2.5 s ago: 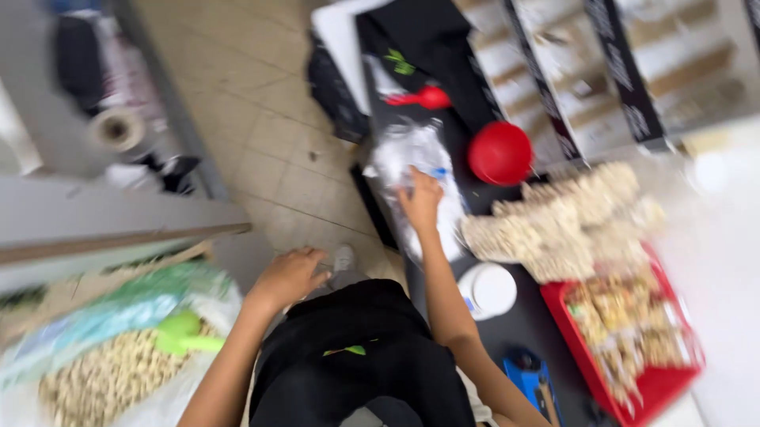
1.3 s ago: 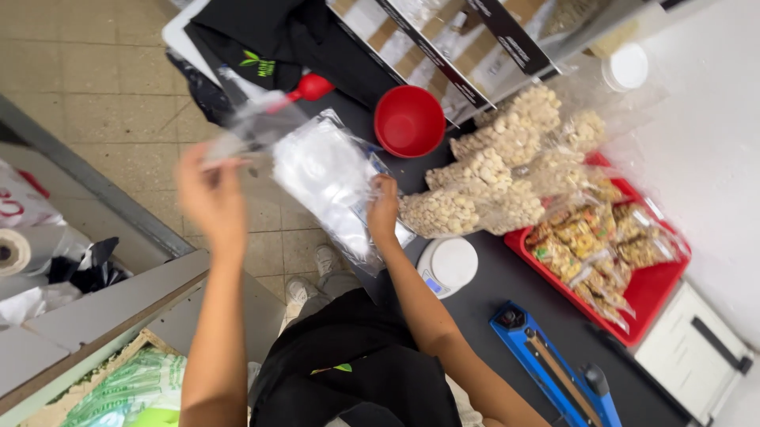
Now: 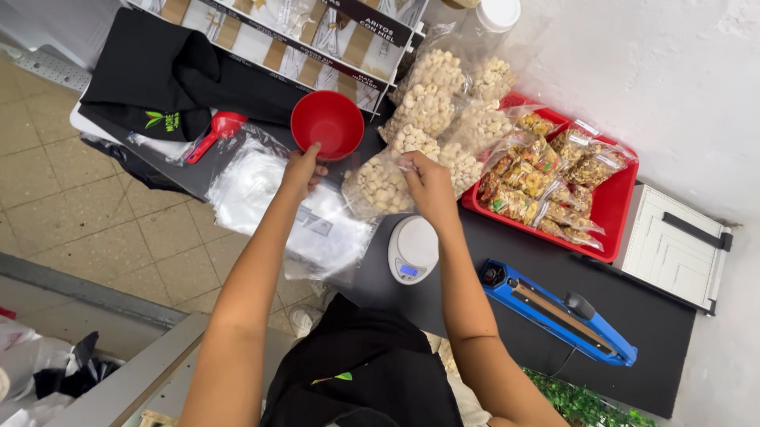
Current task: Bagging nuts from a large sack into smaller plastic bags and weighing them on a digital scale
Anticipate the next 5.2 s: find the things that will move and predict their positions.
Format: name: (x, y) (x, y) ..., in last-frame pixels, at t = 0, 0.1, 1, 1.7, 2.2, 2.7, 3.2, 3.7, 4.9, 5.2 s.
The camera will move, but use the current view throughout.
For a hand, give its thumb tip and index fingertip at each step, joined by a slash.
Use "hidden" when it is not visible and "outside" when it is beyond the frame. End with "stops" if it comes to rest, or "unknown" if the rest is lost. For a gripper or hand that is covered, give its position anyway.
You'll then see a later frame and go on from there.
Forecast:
small clear plastic bag: hidden hidden hidden hidden hidden hidden hidden (288, 280) (306, 281) (257, 305)
red plastic bowl: (327, 126) (326, 128) (243, 109) stops
filled clear bag of nuts: (380, 186) (377, 181) (312, 111) (317, 104) stops
filled clear bag of nuts: (414, 144) (414, 144) (414, 144) (414, 144) (399, 162) (363, 139) stops
filled clear bag of nuts: (461, 168) (461, 168) (461, 168) (461, 168) (461, 168) (461, 168) (461, 168) (451, 171) (404, 170) (404, 170)
left hand: (319, 142)/(308, 153) (313, 149)/(309, 151) (224, 138)/(221, 134) (326, 157)/(315, 122) (327, 157)/(316, 117) (324, 155)/(311, 126) (315, 161)/(315, 152) (289, 253)/(289, 225) (288, 281)/(289, 275) (211, 335)/(209, 335)
right hand: (404, 171)/(398, 163) (401, 162)/(394, 154) (317, 70)/(311, 74) (371, 108)/(378, 88) (417, 144)/(417, 132) (373, 112)/(366, 105) (419, 172)/(432, 159) (475, 162)/(497, 149) (357, 231)/(349, 222) (312, 325)/(282, 304)

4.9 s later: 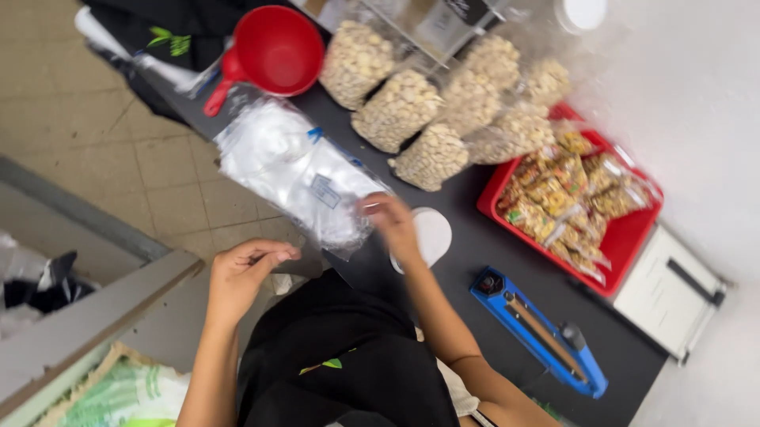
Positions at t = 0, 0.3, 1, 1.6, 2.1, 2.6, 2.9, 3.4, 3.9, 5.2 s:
small clear plastic bag: (311, 255) (253, 268) outside outside outside outside outside outside outside outside
left hand: (292, 252)/(294, 246) (202, 291)/(200, 291) outside outside outside outside outside outside outside outside
right hand: (371, 213)/(364, 202) (305, 298)/(278, 271) (224, 391)/(216, 381) outside outside outside outside outside outside outside

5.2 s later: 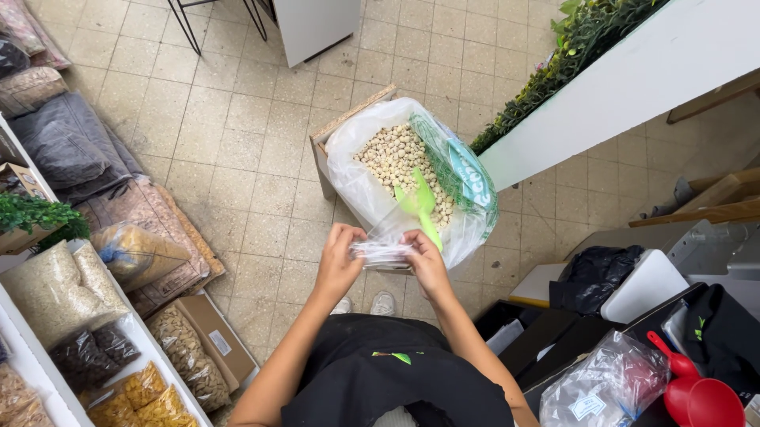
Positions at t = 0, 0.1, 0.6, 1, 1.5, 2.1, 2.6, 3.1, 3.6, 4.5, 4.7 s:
small clear plastic bag: (382, 247) (369, 251) (368, 258) (383, 258) (379, 257) (373, 252) (382, 257) (374, 262) stops
left hand: (361, 257)/(365, 239) (345, 246)/(354, 233) (357, 242)/(354, 235) (353, 260)/(365, 239) (370, 259)/(373, 248) (342, 243)/(348, 227) (380, 261)/(379, 248) (348, 247)/(352, 236) (371, 259)/(362, 256) (348, 257)/(348, 246) (354, 259)/(356, 250)
right hand: (404, 254)/(402, 239) (389, 265)/(390, 250) (370, 276)/(374, 255) (400, 249)/(396, 241) (392, 255)/(395, 249) (389, 261)/(395, 244) (387, 264)/(393, 247) (390, 273)/(385, 261) (373, 265)/(380, 254) (371, 270)/(380, 257) (384, 261)/(390, 253)

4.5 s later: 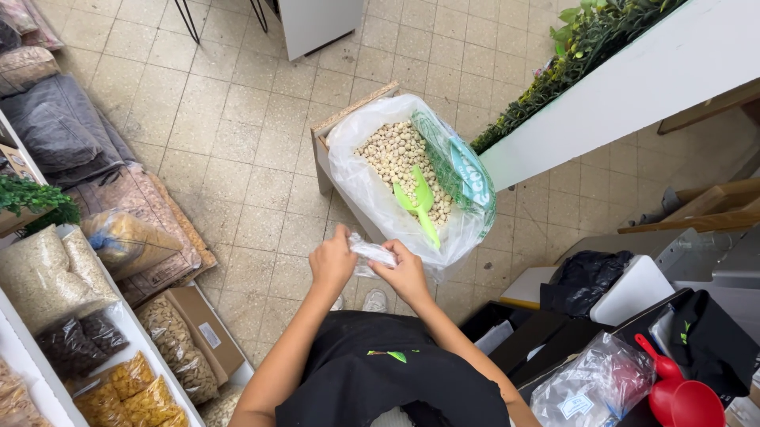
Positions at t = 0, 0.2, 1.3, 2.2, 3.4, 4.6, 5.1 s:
small clear plastic bag: (372, 254) (374, 255) (368, 246) (378, 248) (383, 269) (378, 252) (376, 242)
left hand: (349, 251)/(349, 240) (355, 252)/(357, 244) (338, 247)/(343, 232) (347, 258)/(354, 247) (361, 263)/(371, 256) (362, 251)/(368, 248) (355, 238)/(362, 228)
right hand: (371, 265)/(380, 252) (384, 256)/(391, 248) (388, 250)/(383, 244) (403, 242)/(397, 226) (362, 302)/(365, 292) (378, 278)/(374, 279) (388, 268)/(383, 264)

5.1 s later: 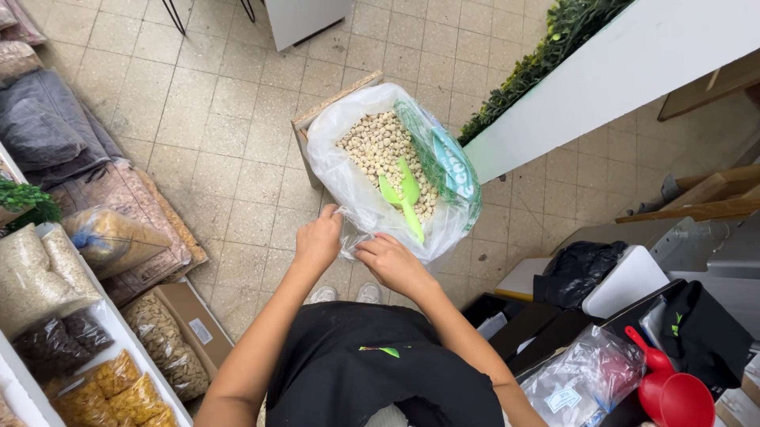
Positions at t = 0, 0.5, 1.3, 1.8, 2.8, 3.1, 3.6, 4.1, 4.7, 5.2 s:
small clear plastic bag: (353, 235) (388, 237) (376, 152) (361, 140) (350, 135) (335, 134) (331, 141) (351, 154) (389, 164) (390, 169)
green plastic scoop: (403, 191) (403, 191) (403, 191) (399, 178) (376, 177) (380, 170) (385, 161) (390, 156) (407, 177) (410, 180)
left hand: (331, 231)/(339, 222) (363, 244)/(376, 240) (354, 151)/(367, 130) (336, 142)/(355, 120) (329, 136)/(337, 123) (316, 131)/(327, 113) (311, 142)/(321, 121) (336, 141)/(347, 123) (372, 163)/(395, 148) (376, 169)/(390, 158)
right hand: (365, 262)/(360, 258) (412, 262)/(402, 253) (415, 181)/(427, 164) (395, 184)/(416, 178) (384, 188)/(384, 189) (398, 187)/(399, 185) (405, 182)/(403, 186) (418, 175)/(415, 179) (429, 200)/(437, 175) (431, 193)/(440, 182)

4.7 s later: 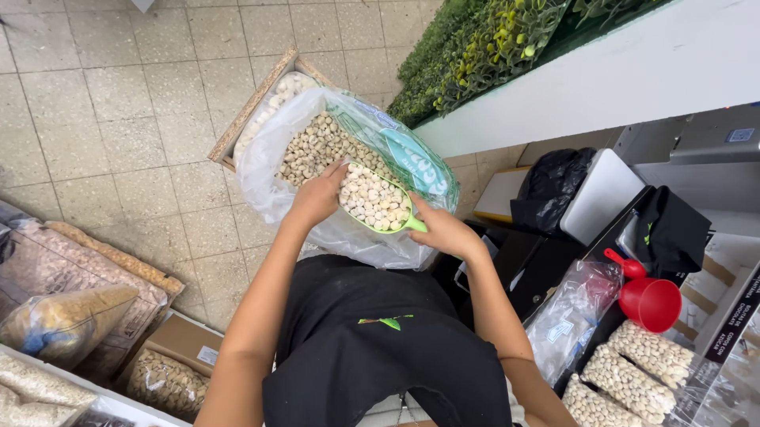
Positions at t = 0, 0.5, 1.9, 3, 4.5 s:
small clear plastic bag: (350, 190) (353, 193) (349, 190) (311, 178) (327, 172)
green plastic scoop: (375, 199) (379, 199) (407, 203) (359, 190) (360, 186)
left hand: (331, 196)/(350, 167) (337, 201)/(348, 178) (341, 212)/(356, 171) (291, 206)/(291, 161) (306, 192)/(320, 147)
right hand: (410, 235)/(409, 194) (409, 224)/(413, 197) (454, 233)/(452, 202) (361, 201)/(375, 189) (400, 225)/(404, 199)

